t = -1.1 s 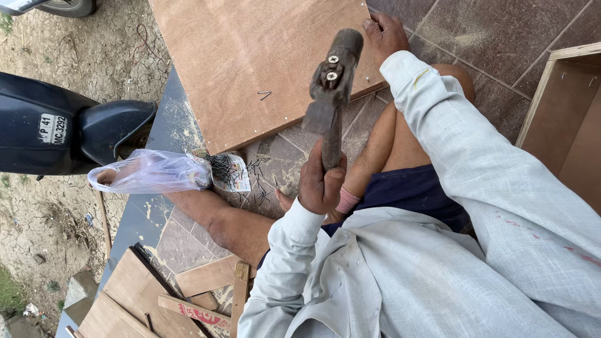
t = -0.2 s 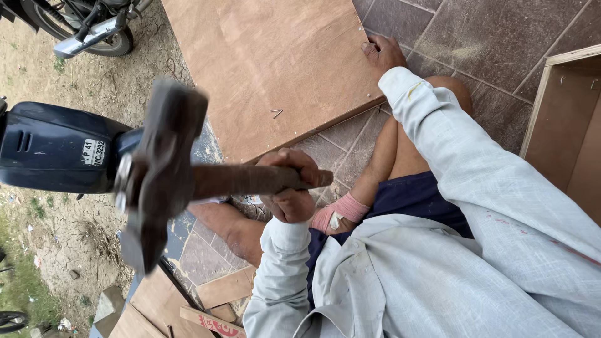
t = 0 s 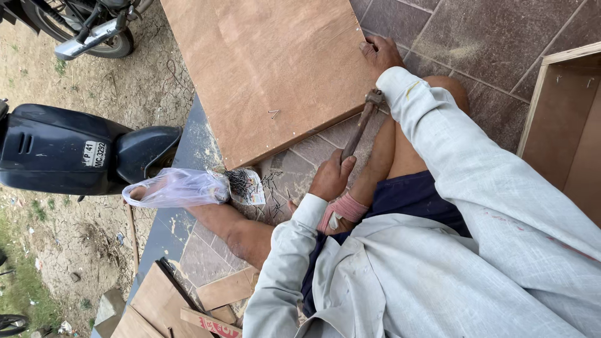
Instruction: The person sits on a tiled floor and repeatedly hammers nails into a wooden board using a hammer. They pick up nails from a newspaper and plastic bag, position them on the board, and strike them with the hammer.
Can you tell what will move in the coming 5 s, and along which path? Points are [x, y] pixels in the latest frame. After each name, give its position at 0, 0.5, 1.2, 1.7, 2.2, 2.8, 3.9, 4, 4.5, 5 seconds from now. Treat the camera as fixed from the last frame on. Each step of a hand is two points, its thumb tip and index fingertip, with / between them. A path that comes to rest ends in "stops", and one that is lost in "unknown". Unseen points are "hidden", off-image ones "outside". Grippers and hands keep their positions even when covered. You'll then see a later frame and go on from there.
hammer with wooden handle: [359, 130] [353, 129] [328, 126] [351, 171] [338, 191] [337, 191] [333, 193] [334, 191] [329, 165] [318, 157]
small dark nail: [273, 111] [273, 111] [273, 111] [273, 111] [265, 99] hidden [332, 107] [331, 108] [333, 110] [328, 113]
left hand: [354, 153]/[349, 149] [349, 150]/[348, 148] [339, 163]/[339, 158] [351, 196]/[353, 203] [347, 202]/[351, 212] [346, 202]/[350, 212] [343, 204]/[347, 212] [344, 204]/[347, 212] [336, 194]/[332, 178] [324, 183]/[323, 166]
right hand: [359, 38]/[366, 34] [358, 38]/[365, 30] [360, 36]/[365, 31] [365, 51]/[368, 28] [285, 88]/[280, 81] [360, 64]/[355, 65] [349, 98]/[349, 94] [349, 99]/[349, 95] [346, 105]/[345, 100] [344, 107]/[342, 100]

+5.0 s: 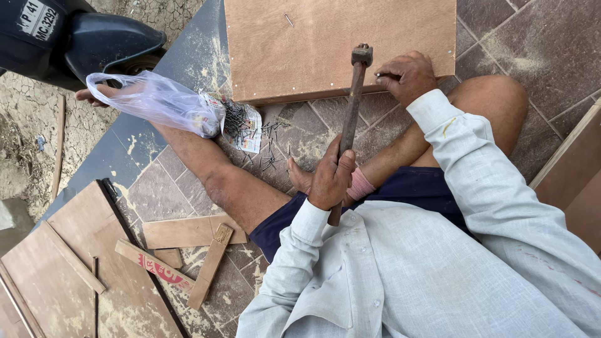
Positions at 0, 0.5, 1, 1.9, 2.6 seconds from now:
hammer with wooden handle: [350, 120] [349, 125] [348, 126] [347, 118] [311, 93]
left hand: [351, 150]/[348, 133] [347, 145]/[349, 144] [351, 144]/[354, 142] [343, 145]/[343, 138] [324, 148]/[329, 139]
right hand: [381, 79]/[383, 69] [401, 62]/[401, 28] [398, 61]/[398, 30] [402, 67]/[400, 31] [404, 70]/[403, 32]

